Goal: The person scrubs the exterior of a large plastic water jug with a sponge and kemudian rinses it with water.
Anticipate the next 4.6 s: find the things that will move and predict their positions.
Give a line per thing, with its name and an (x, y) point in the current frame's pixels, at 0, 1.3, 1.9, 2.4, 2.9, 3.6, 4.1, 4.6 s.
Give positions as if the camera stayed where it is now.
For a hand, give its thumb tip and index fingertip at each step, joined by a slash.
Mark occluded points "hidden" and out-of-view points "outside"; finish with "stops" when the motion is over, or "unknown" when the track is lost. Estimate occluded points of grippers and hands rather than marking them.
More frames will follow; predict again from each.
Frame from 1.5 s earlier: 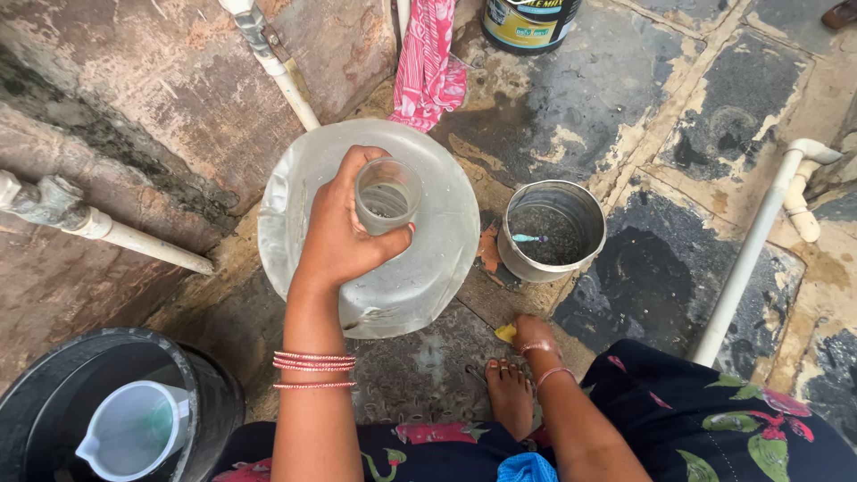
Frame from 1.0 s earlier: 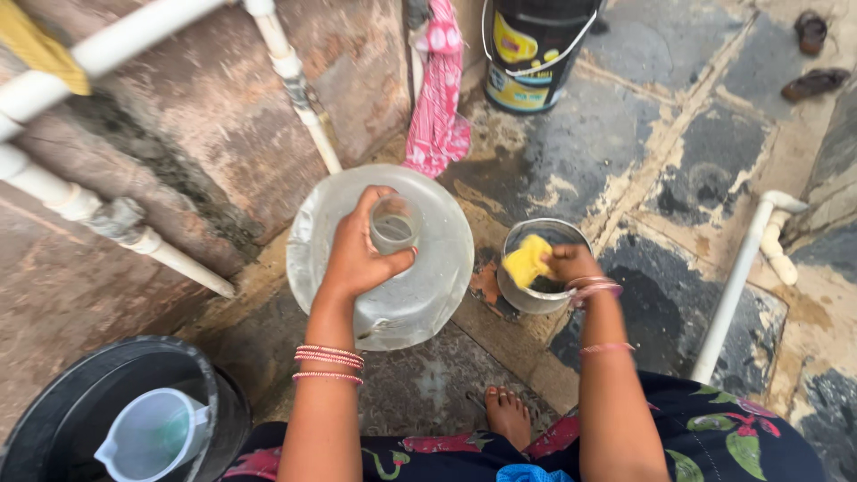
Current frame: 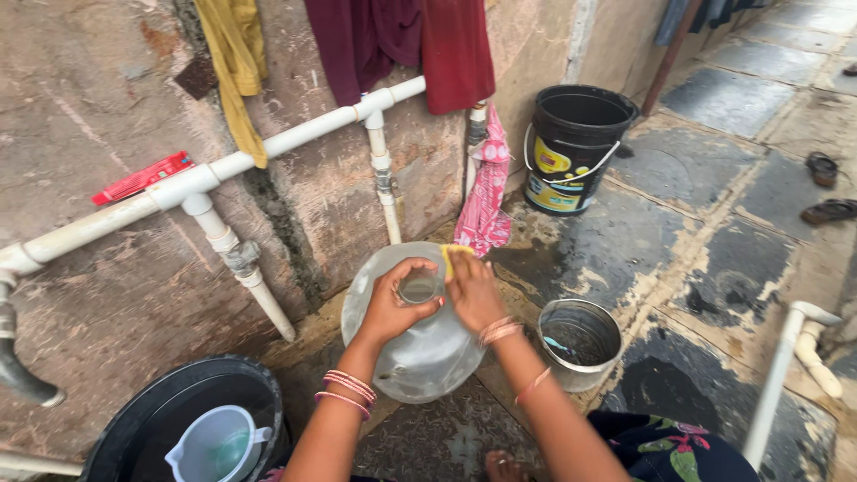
large clear plastic water jug: (418, 328) (410, 321) (400, 326) (404, 314) (399, 308) (395, 317) stops
yellow sponge: (455, 257) (450, 279) (418, 263) (420, 354) (420, 294) (412, 276) (428, 280) (407, 267)
left hand: (439, 302)/(431, 270) (397, 280)/(384, 264) (381, 284)/(369, 267) (378, 272)/(363, 260) (350, 264)/(336, 264) (323, 289)/(315, 283) (314, 292)/(306, 288) (322, 287)/(312, 286)
right hand: (448, 277)/(452, 248) (441, 298)/(453, 272) (419, 283)/(421, 254) (401, 372)/(435, 338) (422, 322)/(432, 283) (432, 295)/(416, 270) (443, 288)/(429, 279) (404, 281)/(405, 254)

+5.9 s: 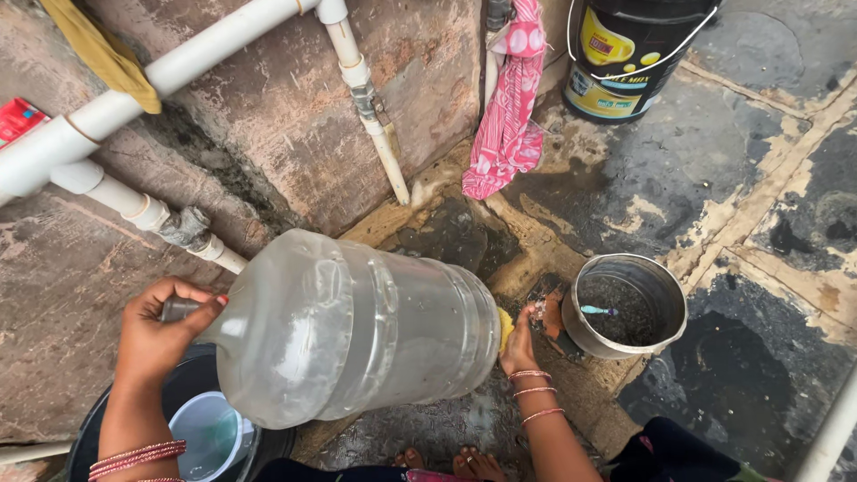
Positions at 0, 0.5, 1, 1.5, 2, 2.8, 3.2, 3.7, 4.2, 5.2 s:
large clear plastic water jug: (355, 328) (365, 327) (353, 332) (356, 327) (359, 320) (362, 316) (359, 316) (365, 320) (364, 320) (379, 323)
yellow sponge: (505, 329) (406, 288) (477, 288) (501, 297) (403, 257) (354, 330) (356, 282) (391, 319) (495, 288) (514, 291)
left hand: (220, 304)/(208, 300) (230, 296)/(219, 298) (217, 306)/(211, 305) (219, 300)/(212, 298) (237, 291)/(219, 288) (250, 281)/(229, 279) (256, 284)/(234, 282) (246, 294)/(224, 293) (231, 303)/(219, 298) (255, 293)/(226, 287)
right hand: (530, 305)/(504, 308) (396, 315)/(405, 278) (472, 299)/(470, 286) (484, 304)/(494, 291) (415, 249)/(401, 244) (328, 375)/(361, 319) (357, 328)/(361, 269) (382, 371)/(388, 309) (503, 293)/(498, 279) (510, 289)/(504, 289)

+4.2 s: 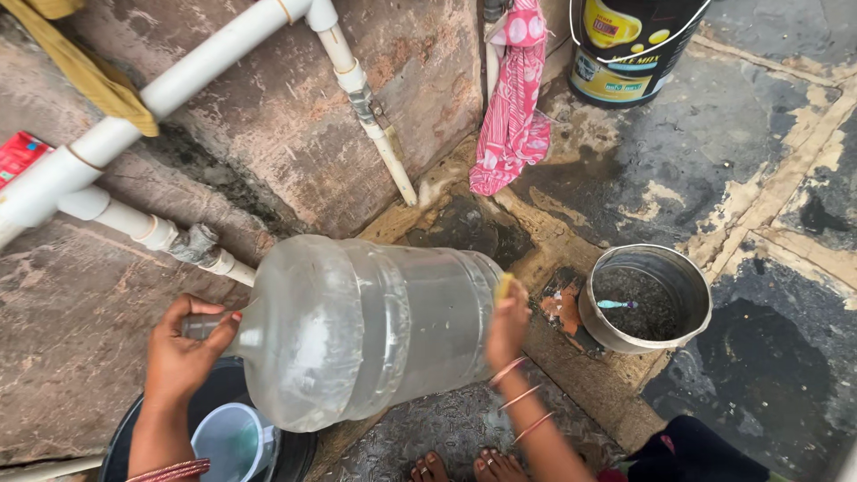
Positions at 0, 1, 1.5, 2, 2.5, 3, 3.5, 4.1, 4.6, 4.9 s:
large clear plastic water jug: (368, 329) (383, 333) (384, 327) (389, 330) (383, 332) (377, 336) (379, 332) stops
yellow sponge: (503, 289) (523, 292) (494, 290) (463, 316) (463, 316) (460, 318) (390, 307) (331, 307) (343, 335) (351, 398)
left hand: (233, 319)/(221, 315) (255, 309)/(227, 304) (261, 307)/(230, 304) (262, 314)/(235, 305) (264, 313)/(236, 305) (265, 313)/(235, 303) (269, 311)/(238, 304) (277, 303)/(248, 293) (276, 308)/(249, 300) (271, 299)/(245, 297)
right hand: (511, 295)/(507, 280) (518, 291)/(514, 290) (473, 308)/(489, 278) (629, 273)/(626, 271) (632, 268)/(621, 264) (453, 315)/(451, 308) (398, 331)/(407, 287) (342, 331)/(355, 262) (343, 368)/(348, 298) (344, 426)/(374, 352)

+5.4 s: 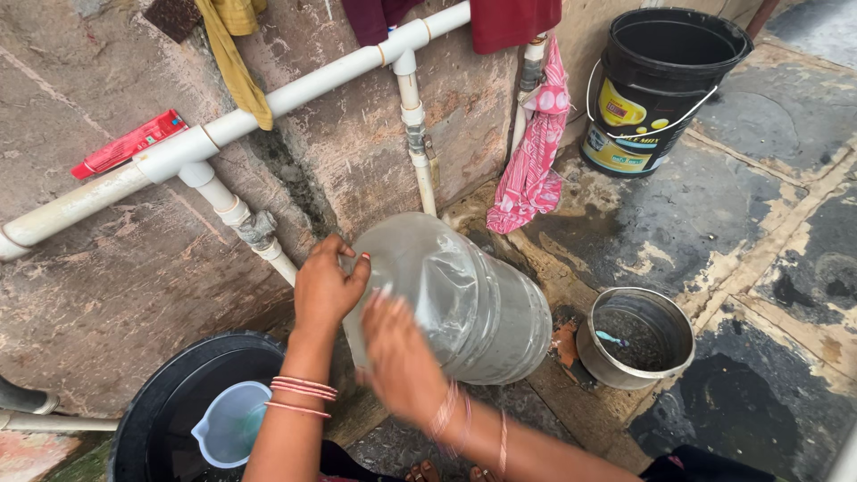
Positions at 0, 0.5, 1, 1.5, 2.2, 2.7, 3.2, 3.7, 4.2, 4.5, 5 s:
yellow sponge: (439, 345) (447, 346) (420, 360) (431, 303) (482, 300) (449, 278) (553, 336) (447, 308) (474, 292) (535, 310) (452, 298)
left hand: (364, 257)/(347, 255) (363, 256)/(345, 252) (368, 256)/(351, 251) (363, 257)/(344, 252) (325, 279)/(314, 273) (319, 286)/(308, 281) (318, 279)/(309, 278) (322, 275)/(309, 276) (326, 272)/(312, 272) (324, 275)/(311, 277) (322, 276)/(307, 279)
right hand: (361, 373)/(373, 306) (447, 362)/(468, 322) (436, 369)/(417, 359) (431, 324)/(439, 278) (476, 326)/(490, 293) (455, 323)/(453, 276) (570, 317)/(538, 318) (438, 349)/(446, 303) (470, 325)/(476, 290) (532, 313)/(533, 311) (429, 350)/(447, 305)

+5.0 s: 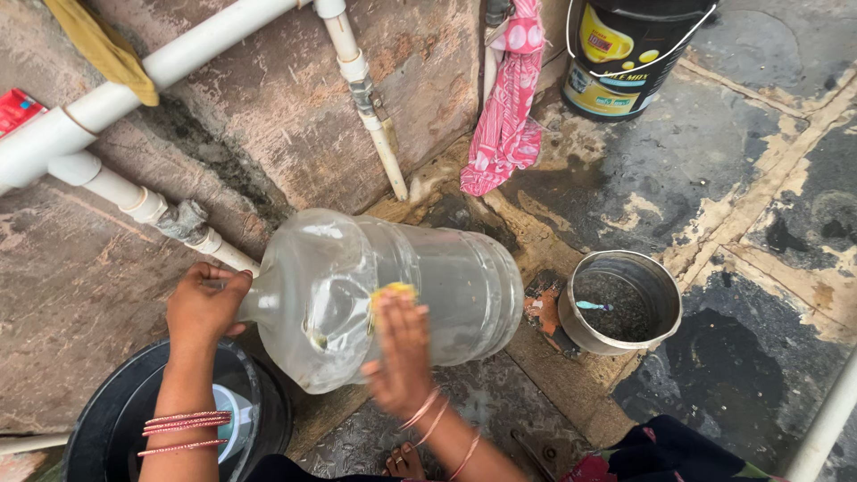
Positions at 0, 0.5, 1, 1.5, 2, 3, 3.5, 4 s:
large clear plastic water jug: (384, 299) (381, 284) (368, 292) (371, 297) (370, 302) (373, 321) (372, 313) (380, 314)
yellow sponge: (391, 299) (402, 286) (388, 274) (396, 284) (335, 240) (446, 293) (487, 284) (527, 277)
left hand: (247, 278)/(231, 281) (268, 259)/(238, 253) (280, 260)/(259, 254) (285, 265)/(260, 261) (294, 266)/(274, 261) (238, 287)/(224, 293) (242, 284)/(222, 287) (258, 275)/(239, 279)
right hand: (372, 355)/(390, 303) (386, 359)/(405, 297) (371, 337)/(389, 273) (382, 328)/(406, 263) (293, 318)/(313, 247) (423, 318)/(443, 281) (455, 305)/(480, 272) (524, 296)/(535, 280)

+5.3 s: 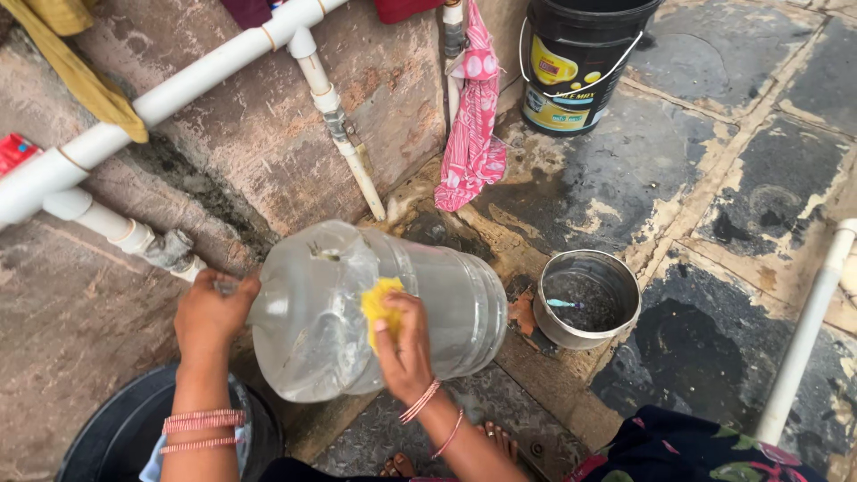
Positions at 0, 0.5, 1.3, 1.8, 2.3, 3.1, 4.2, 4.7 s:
large clear plastic water jug: (375, 311) (372, 312) (375, 316) (373, 300) (368, 299) stops
yellow sponge: (382, 309) (379, 283) (367, 281) (359, 279) (329, 246) (342, 348) (377, 322) (497, 291)
left hand: (256, 282)/(223, 279) (251, 288)/(221, 292) (246, 285)/(213, 292) (264, 270)/(242, 270) (271, 269)/(246, 268) (265, 267)/(241, 270) (273, 269)/(250, 269) (258, 271)/(239, 272)
right hand: (390, 327)/(393, 311) (366, 315)/(371, 274) (515, 289)/(505, 294) (361, 307)/(369, 262) (309, 327)/(319, 259) (354, 375)/(329, 360) (400, 300)/(390, 300) (508, 277)/(499, 281)

